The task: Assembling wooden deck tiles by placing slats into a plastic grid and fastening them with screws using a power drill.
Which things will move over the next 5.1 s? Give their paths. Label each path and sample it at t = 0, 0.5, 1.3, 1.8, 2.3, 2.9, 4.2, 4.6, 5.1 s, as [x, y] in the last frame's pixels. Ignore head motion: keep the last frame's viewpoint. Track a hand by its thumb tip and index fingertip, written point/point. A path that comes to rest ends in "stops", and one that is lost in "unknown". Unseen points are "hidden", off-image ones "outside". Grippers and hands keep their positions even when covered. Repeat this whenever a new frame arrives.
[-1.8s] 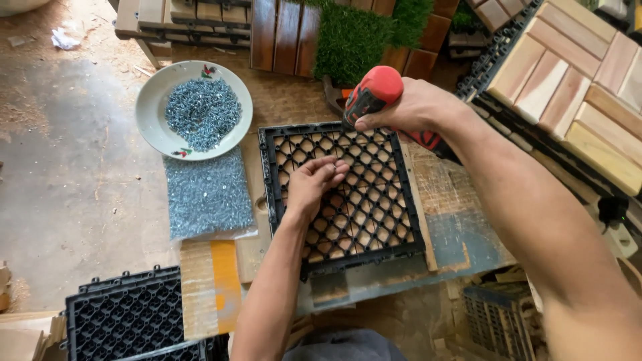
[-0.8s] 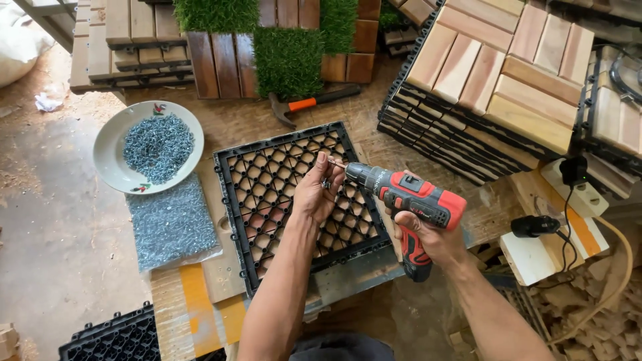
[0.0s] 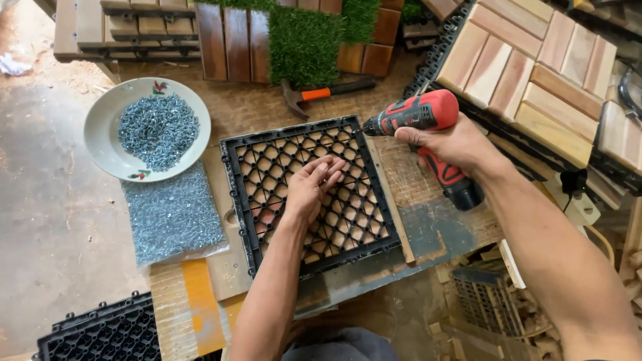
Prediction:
red and grey cordless drill: [423, 122] [403, 106] [405, 118] [461, 211] [452, 223] [431, 150] [458, 197] [466, 229] [462, 230]
left hand: [326, 167]/[330, 156] [330, 167]/[330, 156] [335, 160]/[334, 163] [348, 158]/[353, 161] [360, 162]/[367, 171] [340, 187]/[343, 167] [346, 162]/[341, 165] [357, 163]/[355, 163] [356, 163]/[360, 169]
right hand: [397, 141]/[409, 126] [375, 130]/[383, 115] [377, 147]/[387, 114] [434, 218]/[439, 232] [430, 245]/[442, 189] [420, 175]/[419, 173] [428, 215]/[434, 215] [441, 243]/[447, 247] [438, 246]/[441, 246]

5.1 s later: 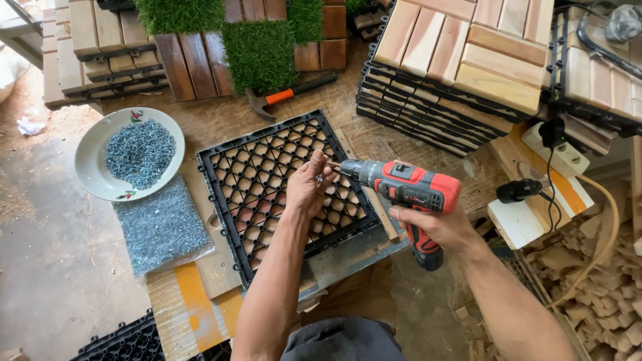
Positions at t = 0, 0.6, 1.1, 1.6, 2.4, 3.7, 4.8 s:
red and grey cordless drill: [409, 193] [398, 196] [401, 182] [376, 140] [359, 136] [408, 208] [365, 138]
handful of small screws: [320, 178] [320, 178] [316, 184] hidden hidden [326, 196] hidden
left hand: [319, 152]/[326, 158] [316, 150]/[327, 156] [320, 168]/[322, 161] [304, 167]/[306, 153] [301, 164]/[302, 161] [329, 166]/[338, 176] [306, 174]/[306, 163]
right hand: [390, 211]/[393, 211] [387, 217]/[382, 172] [388, 210]/[384, 166] [368, 169]/[370, 166] [367, 165]/[351, 140] [395, 229]/[389, 182] [365, 166]/[373, 163]

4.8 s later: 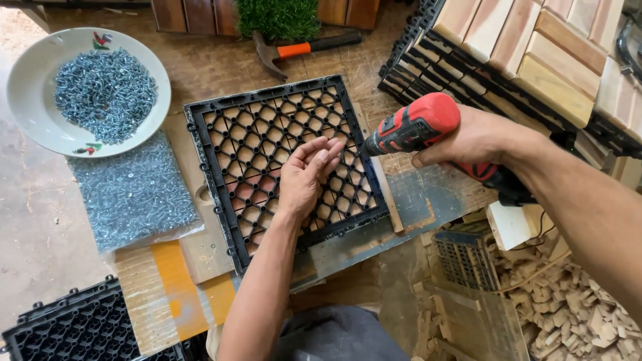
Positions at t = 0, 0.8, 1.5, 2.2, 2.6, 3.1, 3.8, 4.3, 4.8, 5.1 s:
red and grey cordless drill: [419, 128] [444, 144] [460, 220] [466, 203] [446, 190] [433, 190] [437, 186] stops
left hand: [326, 154]/[326, 140] [333, 145]/[331, 136] [357, 150]/[362, 158] [389, 221]/[360, 162] [387, 219]/[357, 159] [386, 218]/[357, 159] [128, 104]/[104, 92] [121, 98]/[120, 94] [92, 81]/[93, 79] [104, 87]/[92, 83]
right hand: [412, 162]/[421, 159] [433, 184]/[434, 150] [430, 243]/[443, 202] [456, 229]/[448, 183] [427, 220]/[420, 186] [454, 209]/[404, 173] [451, 218]/[405, 170] [456, 214]/[411, 173] [454, 214]/[409, 166] [450, 218]/[409, 170]

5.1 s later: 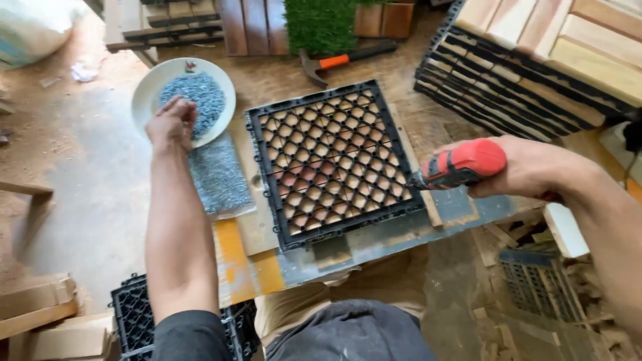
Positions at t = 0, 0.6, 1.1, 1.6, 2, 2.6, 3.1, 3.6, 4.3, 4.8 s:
red and grey cordless drill: [461, 165] [461, 165] [474, 165] [447, 206] [486, 230] [500, 242] [476, 198] [435, 195] [429, 203] [456, 232]
handful of small screws: [181, 116] [183, 124] [253, 149] [326, 175] [381, 194] [382, 210] hidden hidden hidden hidden
left hand: [186, 101]/[179, 99] [180, 101]/[187, 105] [167, 105]/[174, 106] [317, 143]/[326, 149] [381, 161]/[389, 173] [397, 187]/[404, 191] [347, 167]/[354, 153] [344, 173]/[350, 154] [346, 162]/[351, 162] [343, 184]/[348, 177]
right hand: [474, 199]/[432, 155] [470, 197]/[443, 170] [493, 196]/[443, 149] [427, 232]/[434, 167] [461, 252]/[469, 200] [489, 270]/[489, 202] [471, 231]/[455, 190] [449, 220]/[412, 175] [455, 224]/[405, 177] [434, 254]/[441, 204]

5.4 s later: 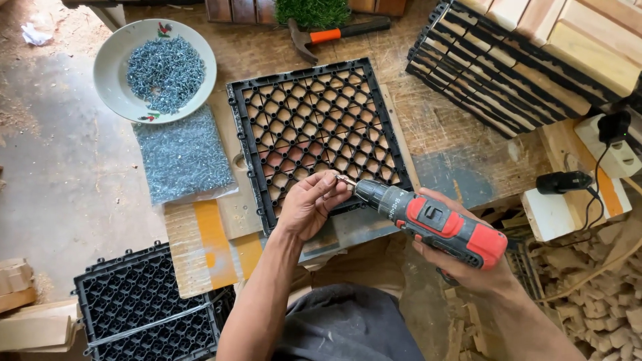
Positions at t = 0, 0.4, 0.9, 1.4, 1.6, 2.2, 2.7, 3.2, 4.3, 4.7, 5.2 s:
red and grey cordless drill: [437, 223] [439, 236] [428, 196] [407, 188] [401, 180] [401, 196] [416, 224] [413, 230] [384, 193] [375, 193] [390, 202]
left hand: [332, 179]/[337, 175] [340, 195]/[346, 196] [293, 156]/[302, 151] [297, 157]/[307, 154] [296, 157]/[307, 153] [299, 159]/[303, 150] [302, 180]/[315, 183] [309, 183]/[319, 185] [282, 177]/[298, 187] [275, 189]/[289, 186] [276, 188]/[285, 178]
right hand: [418, 245]/[422, 196] [433, 261]/[426, 202] [429, 225]/[407, 195] [421, 212]/[381, 172] [423, 201]/[379, 161] [433, 206]/[375, 173] [405, 246]/[405, 191] [406, 253]/[401, 197] [396, 212]/[362, 176] [405, 191]/[343, 173] [400, 219]/[363, 175]

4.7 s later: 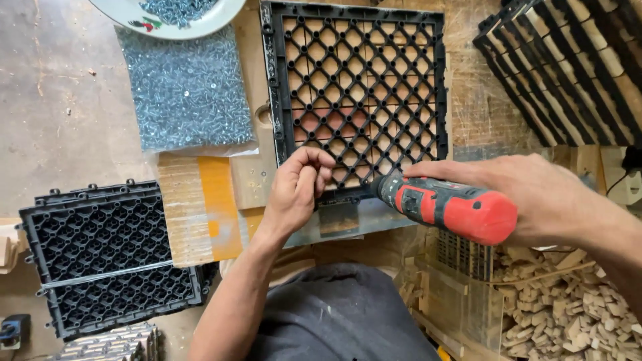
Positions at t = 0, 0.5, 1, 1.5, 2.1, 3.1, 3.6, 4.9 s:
red and grey cordless drill: [445, 206] [474, 227] [450, 252] [429, 252] [431, 260] [395, 206] [379, 231] [392, 166]
left hand: [311, 167]/[330, 167] [316, 168]/[327, 157] [313, 172]/[325, 170] [312, 175]/[327, 173] [313, 197]/[326, 195] [306, 192]/[285, 188] [299, 191]/[279, 188] outside/[183, 4]
right hand: [485, 212]/[409, 170] [482, 249]/[448, 187] [431, 274]/[447, 216] [417, 274]/[429, 214] [423, 285]/[427, 220] [403, 246]/[366, 172] [395, 233]/[337, 197] [367, 196]/[371, 160]

